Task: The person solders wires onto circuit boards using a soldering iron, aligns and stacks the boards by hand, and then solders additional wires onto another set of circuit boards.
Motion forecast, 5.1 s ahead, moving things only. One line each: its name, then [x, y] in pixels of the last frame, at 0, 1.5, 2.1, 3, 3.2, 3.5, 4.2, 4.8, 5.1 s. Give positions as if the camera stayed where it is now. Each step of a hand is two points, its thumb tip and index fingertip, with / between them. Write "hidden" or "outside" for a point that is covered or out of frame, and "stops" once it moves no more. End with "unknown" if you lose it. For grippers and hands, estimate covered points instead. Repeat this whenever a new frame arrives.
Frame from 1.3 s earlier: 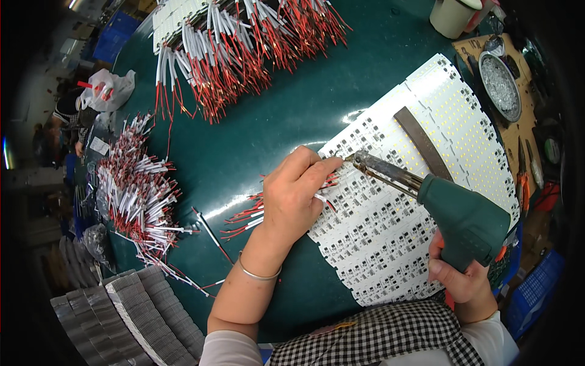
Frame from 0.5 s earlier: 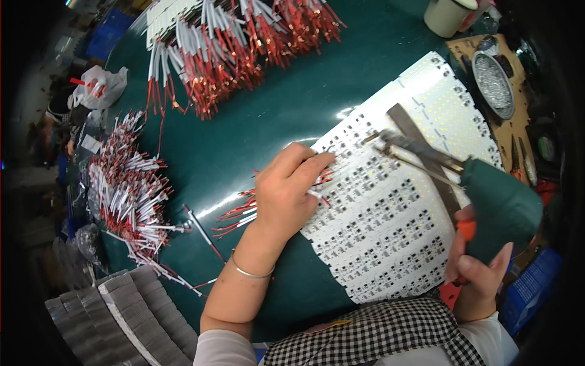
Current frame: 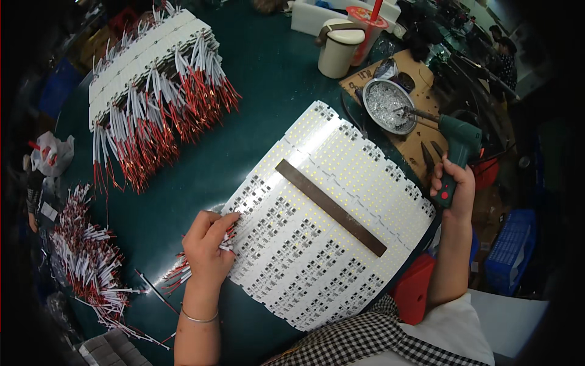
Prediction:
green soldering gun: [456, 134] [356, 224] [375, 220] [386, 188] [379, 192] [374, 196] [370, 198] [367, 200] [366, 201]
small bunch of red and white wires: [201, 257] [201, 254] [203, 256] [199, 249] [203, 244] [207, 244] [210, 247] stops
left hand: [223, 238]/[233, 216] [226, 233]/[238, 214] [230, 234]/[238, 215] [230, 211]/[231, 203] [227, 214]/[235, 199] [221, 225]/[237, 199] [227, 224]/[240, 203] [228, 227]/[242, 203] [235, 220]/[242, 202]
right hand: [447, 160]/[441, 153] [342, 282]/[343, 251] [350, 283]/[354, 236] [374, 259]/[374, 200] [367, 258]/[367, 211] [362, 263]/[365, 209] [357, 261]/[359, 214] stops

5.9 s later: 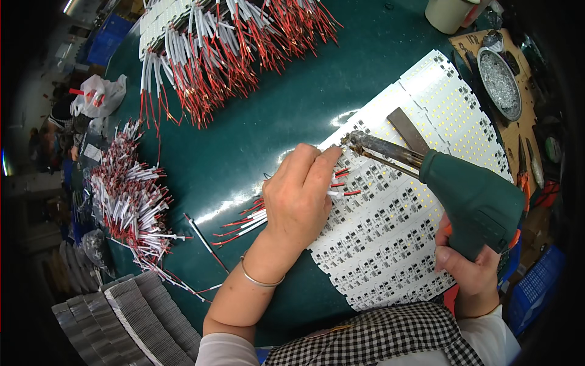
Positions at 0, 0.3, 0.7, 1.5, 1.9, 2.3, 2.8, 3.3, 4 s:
green soldering gun: [463, 188] [460, 189] [483, 183] [466, 211] [456, 217] [514, 197] [522, 184] [504, 183] [483, 178]
small bunch of red and white wires: [285, 203] [285, 203] [284, 204] [280, 198] [281, 202] [284, 203] [267, 194] [277, 194] [292, 187]
left hand: [316, 176]/[334, 151] [318, 176]/[335, 151] [319, 177]/[336, 151] [308, 175]/[338, 156] [315, 177]/[338, 158] [317, 176]/[340, 159] [306, 157]/[315, 144] [315, 156]/[324, 138] [320, 163]/[346, 138]
right hand: [436, 257]/[445, 208] [434, 258]/[442, 215] [448, 258]/[460, 195] [435, 274]/[447, 225] [428, 274]/[435, 235] [464, 266]/[481, 206] [490, 250]/[498, 193] [476, 255]/[488, 187] [455, 248]/[470, 189]

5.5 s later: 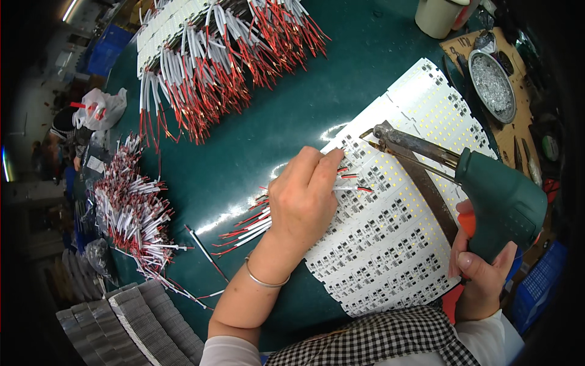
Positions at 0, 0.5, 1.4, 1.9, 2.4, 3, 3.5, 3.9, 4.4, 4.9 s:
green soldering gun: [493, 188] [475, 202] [462, 210] [519, 194] hidden [439, 259] [425, 262] [415, 261] [442, 258] [427, 272]
small bunch of red and white wires: [288, 202] [283, 203] [285, 205] [287, 204] [248, 240] [270, 264] [274, 267] [274, 267] [275, 267] [270, 264]
left hand: [317, 175]/[336, 154] [310, 174]/[337, 156] [315, 171]/[340, 156] [318, 171]/[342, 156] [265, 213]/[273, 198] [280, 249]/[289, 242] [282, 257]/[294, 243] [284, 259]/[293, 243] [284, 259]/[294, 243] [280, 257]/[296, 248]
right hand: [459, 257]/[475, 191] [445, 267]/[459, 212] [433, 269]/[443, 232] [476, 260]/[484, 203] [527, 303]/[544, 239] [404, 315]/[415, 267] [400, 309]/[402, 274] [394, 306]/[393, 275] [402, 313]/[411, 263] [401, 317]/[402, 283]

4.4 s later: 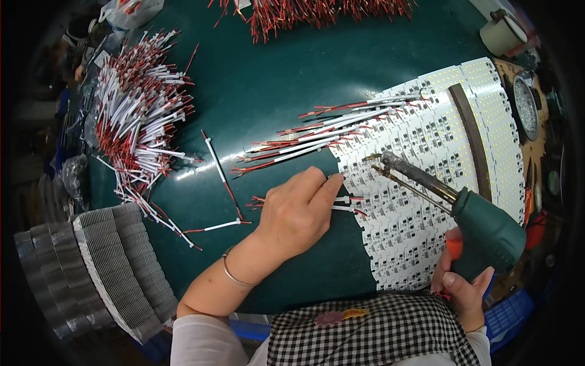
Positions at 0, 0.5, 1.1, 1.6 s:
green soldering gun: [483, 222] [457, 241] [439, 250] [491, 231]
right hand: [441, 274]/[448, 227] [425, 287]/[432, 250] [412, 289]/[414, 270] [450, 277]/[461, 234]

